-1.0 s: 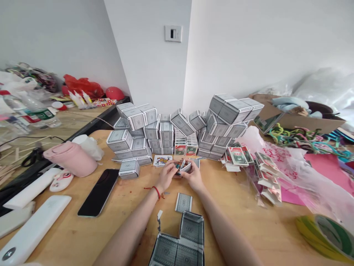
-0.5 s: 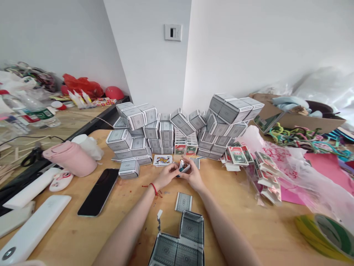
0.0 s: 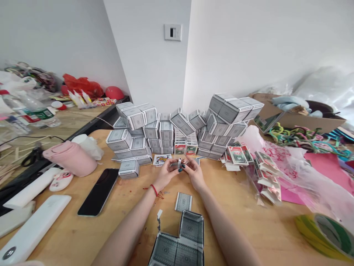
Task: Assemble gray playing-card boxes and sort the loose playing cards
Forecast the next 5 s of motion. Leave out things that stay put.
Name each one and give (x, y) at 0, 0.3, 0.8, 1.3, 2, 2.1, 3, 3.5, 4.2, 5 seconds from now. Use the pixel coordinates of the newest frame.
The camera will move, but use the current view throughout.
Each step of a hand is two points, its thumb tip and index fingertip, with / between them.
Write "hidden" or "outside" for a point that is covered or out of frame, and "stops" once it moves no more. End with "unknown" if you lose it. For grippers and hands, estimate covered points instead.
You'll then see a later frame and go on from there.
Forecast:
left hand: (180, 171)/(177, 163) (182, 174)/(179, 161) (184, 176)/(181, 161) (185, 177)/(182, 162) (182, 174)/(180, 161) (180, 172)/(178, 159) (176, 174)/(179, 161) stops
right hand: (184, 167)/(187, 156) (186, 168)/(188, 155) (186, 170)/(184, 158) (188, 168)/(187, 155) (186, 168)/(183, 157) (185, 168)/(182, 159) (184, 167)/(180, 166) (183, 166)/(181, 167) (180, 170)/(179, 165) (181, 171)/(180, 169)

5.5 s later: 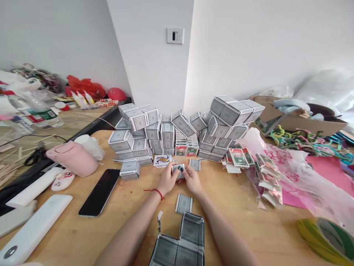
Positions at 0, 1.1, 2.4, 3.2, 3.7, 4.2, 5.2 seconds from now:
folded gray playing-card panel: (179, 171) (178, 172) (177, 182) stops
colorful face playing card: (163, 160) (163, 160) (177, 167) (179, 167) (180, 167) (177, 169) (181, 162)
black number playing card: hidden hidden (167, 161) (171, 163) (172, 163) (172, 164) (175, 168)
left hand: (178, 171)/(178, 165) (177, 169)/(177, 174) (168, 168)/(170, 160) (175, 169)/(173, 161) (173, 169)/(176, 165) (169, 166)/(173, 163) (167, 168)/(172, 163)
right hand: (182, 169)/(181, 171) (181, 170)/(181, 175) (186, 170)/(183, 169) (185, 170)/(183, 169) (182, 173)/(182, 162) (182, 170)/(179, 177) (187, 165)/(183, 171)

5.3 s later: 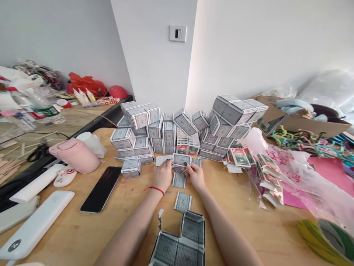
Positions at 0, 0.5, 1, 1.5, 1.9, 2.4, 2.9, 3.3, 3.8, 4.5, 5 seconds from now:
colorful face playing card: (182, 160) (180, 167) (181, 166) (179, 167) (178, 167) (179, 165) stops
black number playing card: (176, 166) (173, 161) (178, 161) (180, 163) (178, 175) (180, 173) (180, 172) (176, 171) (175, 165) stops
left hand: (169, 168)/(173, 161) (166, 164)/(168, 157) (181, 172)/(184, 167) (174, 165)/(176, 156) (172, 164)/(173, 158) (172, 165)/(173, 161) (174, 165)/(175, 160) (174, 165)/(174, 160) (176, 167)/(176, 159) stops
right hand: (187, 164)/(184, 171) (185, 168)/(182, 165) (186, 167)/(186, 172) (183, 170)/(183, 171) (182, 170)/(182, 166) (183, 167)/(183, 165) (184, 167)/(184, 166) (184, 167)/(184, 165) (187, 165)/(186, 161) (187, 165)/(187, 158) (186, 167)/(187, 157)

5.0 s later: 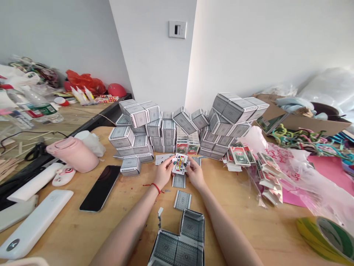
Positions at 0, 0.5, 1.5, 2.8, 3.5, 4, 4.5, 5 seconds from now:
left hand: (174, 164)/(175, 156) (174, 165)/(175, 156) (174, 164)/(173, 163) (175, 165)/(174, 167) (178, 168)/(180, 164) (181, 170)/(180, 166) (180, 168)/(179, 166) (179, 167)/(177, 166)

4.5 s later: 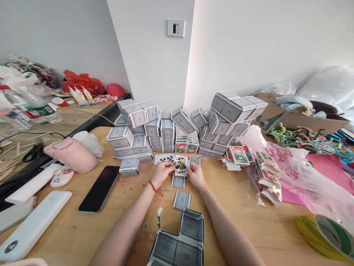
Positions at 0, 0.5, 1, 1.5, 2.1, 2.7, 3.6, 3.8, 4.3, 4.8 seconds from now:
black number playing card: (175, 164) (174, 165) (173, 166) (173, 165) (182, 169) (174, 162) (187, 163) (187, 164) (182, 168) (182, 167)
left hand: (179, 167)/(178, 166) (178, 167)/(177, 166) (177, 167)/(173, 170) (174, 166)/(175, 165) (172, 166)/(171, 169) (175, 164)/(174, 168) (176, 165)/(175, 172) (176, 165)/(173, 173) (174, 163)/(173, 170) (172, 162)/(170, 173)
right hand: (185, 166)/(185, 168) (184, 167)/(184, 169) (182, 168)/(185, 171) (182, 168)/(184, 171) (180, 171)/(182, 175) (183, 165)/(183, 168) (184, 164)/(185, 168) (183, 165)/(184, 169) (180, 168)/(182, 173) (179, 170)/(179, 170)

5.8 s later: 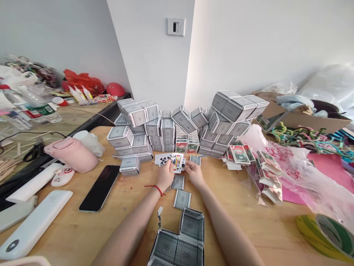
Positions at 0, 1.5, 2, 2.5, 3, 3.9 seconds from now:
colorful face playing card: (178, 163) (181, 165) (181, 165) (183, 166) (184, 167) (180, 162)
left hand: (173, 164)/(174, 168) (177, 168)/(177, 171) (176, 167)/(176, 171) (179, 170)/(178, 171) (180, 170)/(178, 172) (176, 166)/(176, 170)
right hand: (183, 165)/(180, 164) (185, 165)/(184, 167) (186, 164)/(183, 160) (186, 165)/(185, 166) (188, 164)/(187, 169) (184, 167)/(184, 170)

